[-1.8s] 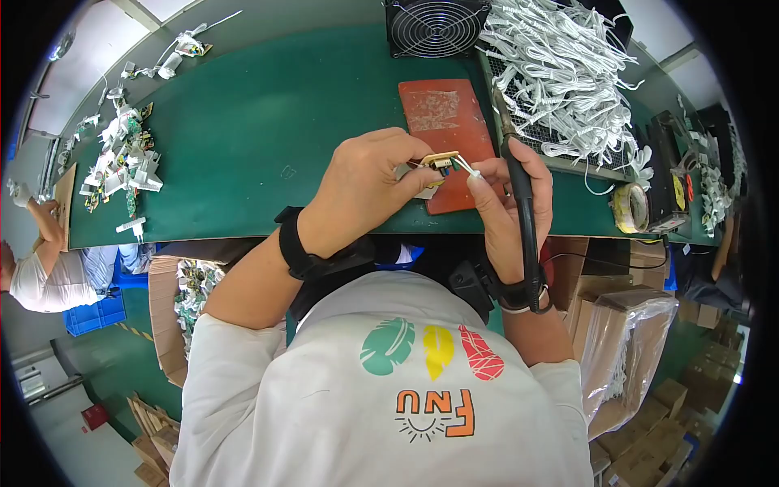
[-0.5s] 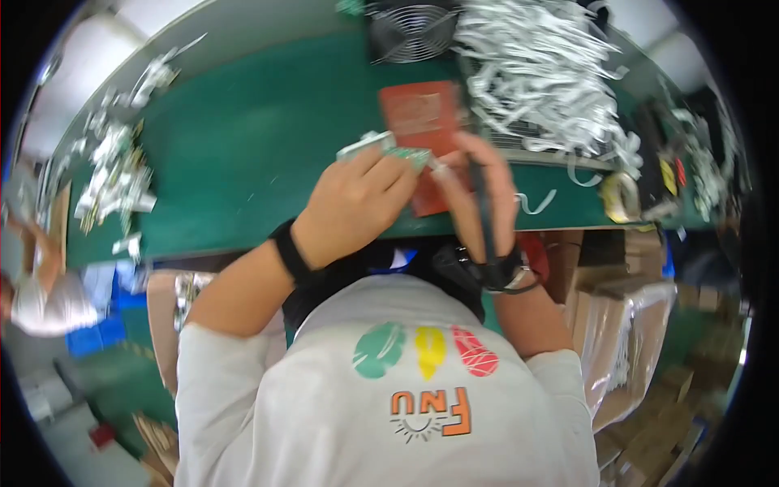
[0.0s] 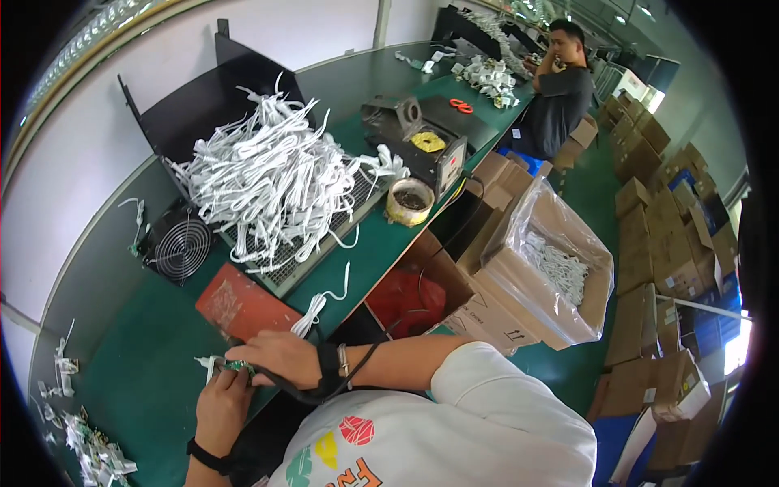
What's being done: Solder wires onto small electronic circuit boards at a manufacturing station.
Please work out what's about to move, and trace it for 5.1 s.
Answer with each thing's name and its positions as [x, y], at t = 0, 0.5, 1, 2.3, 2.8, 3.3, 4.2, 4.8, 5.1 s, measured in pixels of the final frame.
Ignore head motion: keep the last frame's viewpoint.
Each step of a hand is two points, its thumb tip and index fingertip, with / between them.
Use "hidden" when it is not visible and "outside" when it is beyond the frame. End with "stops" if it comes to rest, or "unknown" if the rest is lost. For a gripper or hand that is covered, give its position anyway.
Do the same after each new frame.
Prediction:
black soldering iron: [270, 375] [263, 367] [290, 335] [311, 323] [309, 329] [317, 301] [311, 329] [315, 319] [311, 326]
circuit board with white plug: [231, 364] [231, 359] [252, 349] [259, 344] [263, 344] [232, 349] [89, 329] stops
bundled white cable: [310, 314] [311, 309] [278, 343] [278, 343] [278, 343] [290, 330] [67, 339] stops
bunch of circuit boards with white plugs: hidden hidden hidden hidden hidden hidden [106, 484] [142, 431] [158, 400]
left hand: [242, 389]/[244, 371] [228, 368]/[227, 368] [240, 360]/[233, 352] [242, 356]/[239, 355] [246, 352]/[244, 352] [247, 354]/[241, 347] [91, 468]/[91, 469] [129, 414]/[129, 404] [97, 407]/[89, 406]
right hand: [258, 375]/[230, 354] [254, 370]/[230, 343] [283, 346]/[262, 320] [297, 327]/[294, 323] [292, 334]/[291, 331] [303, 299]/[298, 292] [292, 326]/[277, 308] [299, 319]/[285, 302] [291, 324]/[276, 306]

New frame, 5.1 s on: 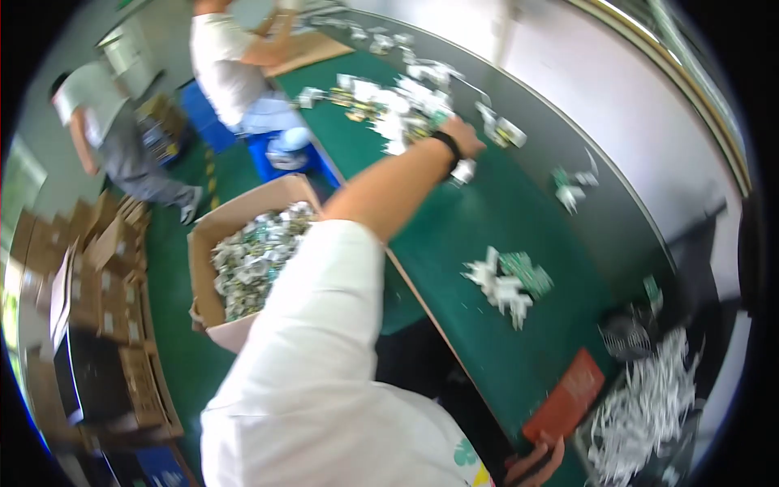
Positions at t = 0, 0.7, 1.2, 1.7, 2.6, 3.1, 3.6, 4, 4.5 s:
black soldering iron: [539, 463] hidden hidden hidden [543, 471] [546, 480] [612, 433] [597, 464] [564, 447]
circuit board with white plug: [460, 164] [504, 253] [536, 344] [536, 365] [540, 376] [542, 372] [549, 370] [545, 370] [544, 357]
bundled white cable: hidden hidden hidden hidden hidden hidden hidden [581, 454] [552, 438]
left hand: [475, 157]/[471, 142] [504, 212]/[502, 209] [537, 388]/[538, 380] [521, 394]/[534, 386] [523, 410]/[529, 404] [511, 386]/[532, 382] [525, 399]/[545, 392] [559, 429]/[566, 422] [545, 403]/[548, 397]
right hand: [546, 447]/[563, 435] [549, 443]/[562, 431] [549, 451]/[562, 438] [548, 449]/[560, 437] [546, 455]/[564, 444] [548, 462]/[562, 455] [604, 437]/[617, 422] [572, 452]/[607, 448] [543, 433]/[579, 427]

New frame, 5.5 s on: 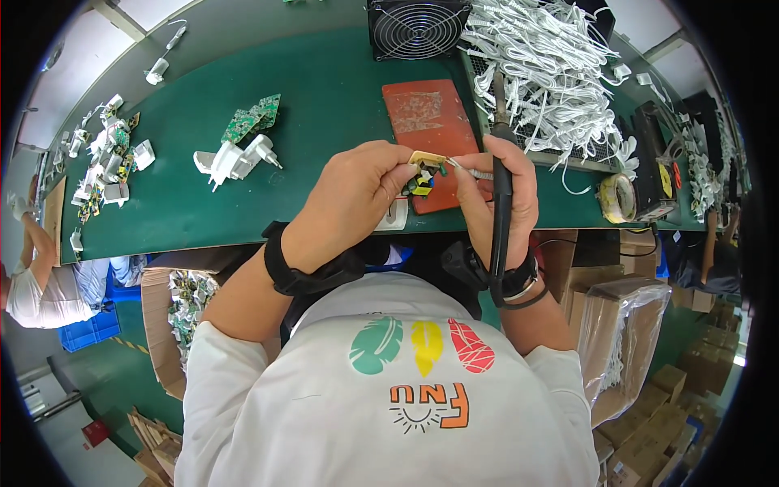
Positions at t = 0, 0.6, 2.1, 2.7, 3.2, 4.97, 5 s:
black soldering iron: [502, 164] [473, 165] [403, 187] [431, 188] [436, 191] [700, 215] [702, 213]
circuit board with white plug: [421, 177] [423, 176] [365, 169] [374, 179] stops
bundled white cable: [477, 174] [512, 158] [474, 158] [480, 165] [483, 167] [498, 172] [498, 172]
left hand: [413, 172]/[416, 160] [416, 172]/[415, 164] [358, 195]/[377, 173] [370, 203]/[383, 179] [369, 200]/[382, 178] [358, 198]/[376, 178] [360, 198]/[377, 179]
right hand: [460, 174]/[487, 136] [454, 169]/[451, 146] [400, 179]/[402, 147] [428, 194]/[421, 169] [433, 199]/[426, 175] [705, 207]/[696, 206] [708, 198]/[697, 200]

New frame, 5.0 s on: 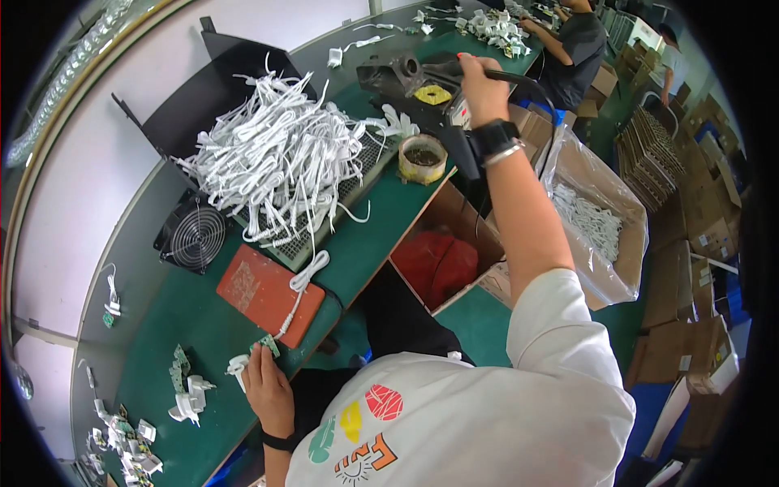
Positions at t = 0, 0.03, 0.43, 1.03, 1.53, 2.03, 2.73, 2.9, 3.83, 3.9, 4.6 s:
black soldering iron: [469, 71] [468, 67] [430, 72] [430, 72] [430, 72] [430, 72] hidden hidden hidden hidden [294, 316]
cardboard box with red bag: [443, 256] [443, 256] [443, 256] [434, 249] [430, 229] [441, 214] [385, 262] stops
left hand: [269, 367]/[263, 349] [270, 367]/[265, 349] [270, 371]/[261, 352] [267, 371]/[259, 352] [265, 380]/[257, 360] [270, 374]/[262, 352] [275, 394]/[267, 381] [265, 419]/[265, 413] [264, 349]/[258, 346] [267, 357]/[259, 351] [280, 357]/[261, 333]
right hand: [467, 58]/[464, 70] [461, 49]/[460, 64] [404, 200]/[396, 219] [419, 301]/[418, 294] [397, 264]/[400, 263] [446, 234]/[451, 228] [450, 40]/[409, 61] [438, 20]/[413, 40] [497, 47]/[489, 55] [492, 54]/[484, 59] [291, 329]/[272, 319]

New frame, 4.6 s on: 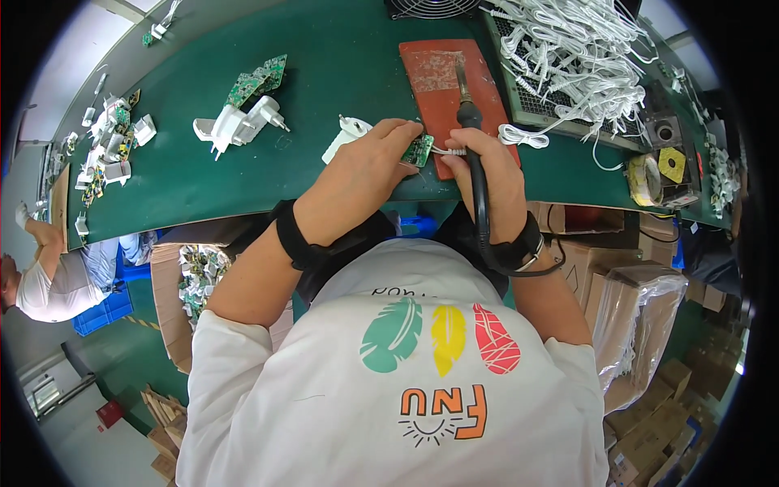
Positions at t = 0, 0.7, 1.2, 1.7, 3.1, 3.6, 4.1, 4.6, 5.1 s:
black soldering iron: [472, 152] [496, 126] [535, 123] [534, 129] [532, 137] [536, 146] [532, 143] [472, 148] [488, 150]
circuit board with white plug: [411, 149] [394, 115] [444, 147] [451, 147] [447, 154] [447, 157] [450, 153] [421, 158] [416, 153]
bundled white cable: [517, 136] [527, 131] [483, 140] [481, 140] [484, 147] [486, 145] [486, 144] [521, 146] [521, 143]
left hand: [408, 168]/[418, 128] [391, 137]/[409, 96] [442, 149]/[462, 122] [445, 157]/[465, 122] [447, 161]/[468, 138] [446, 151]/[468, 140] [449, 169]/[470, 126] [405, 167]/[422, 140] [411, 154]/[404, 147]
right hand: [454, 158]/[457, 132] [465, 137]/[493, 105] [496, 142]/[511, 94] [492, 142]/[502, 94] [489, 152]/[507, 101] [487, 150]/[516, 104] [484, 143]/[510, 103] [436, 169]/[450, 122] [459, 168]/[479, 120]

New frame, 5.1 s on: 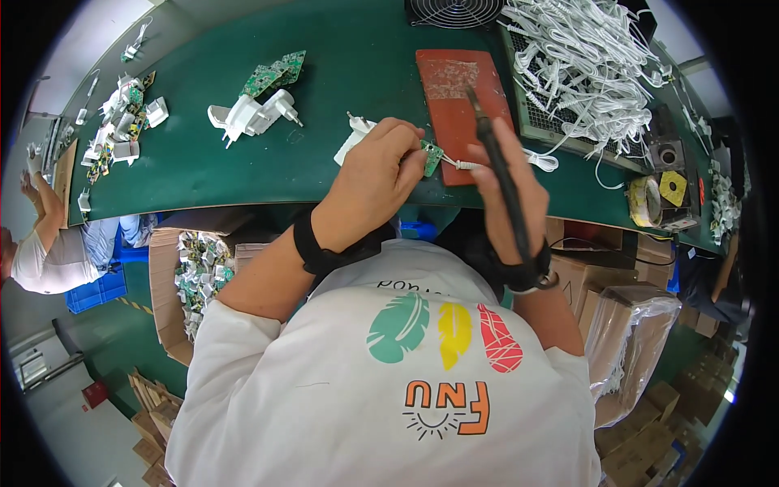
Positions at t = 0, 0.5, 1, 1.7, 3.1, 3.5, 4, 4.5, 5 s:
black soldering iron: [495, 158] [534, 204] [536, 203] [539, 194] [720, 195] [682, 176] [582, 103] [526, 154] [521, 151]
circuit board with white plug: [425, 156] [427, 156] [429, 156] [429, 156] hidden outside outside stops
bundled white cable: [536, 159] [536, 159] [536, 159] [536, 159] [510, 101] hidden [226, 3] stops
circuit board with white plug: hidden hidden hidden hidden hidden hidden hidden [306, 75] [404, 113]
pair of bundled white cables: hidden hidden hidden hidden hidden hidden [569, 117] [495, 155] [487, 150]
left hand: [420, 156]/[414, 149] [420, 152]/[416, 148] [427, 154]/[423, 151] [427, 146]/[429, 138] [427, 92]/[429, 82] unknown
right hand: [466, 174]/[489, 128] [508, 186]/[516, 180] [512, 183]/[516, 182] [513, 174]/[519, 172] [716, 184]/[727, 181] [669, 145]/[676, 125] [568, 120]/[573, 89] [473, 169]/[504, 117] [476, 153]/[508, 111]

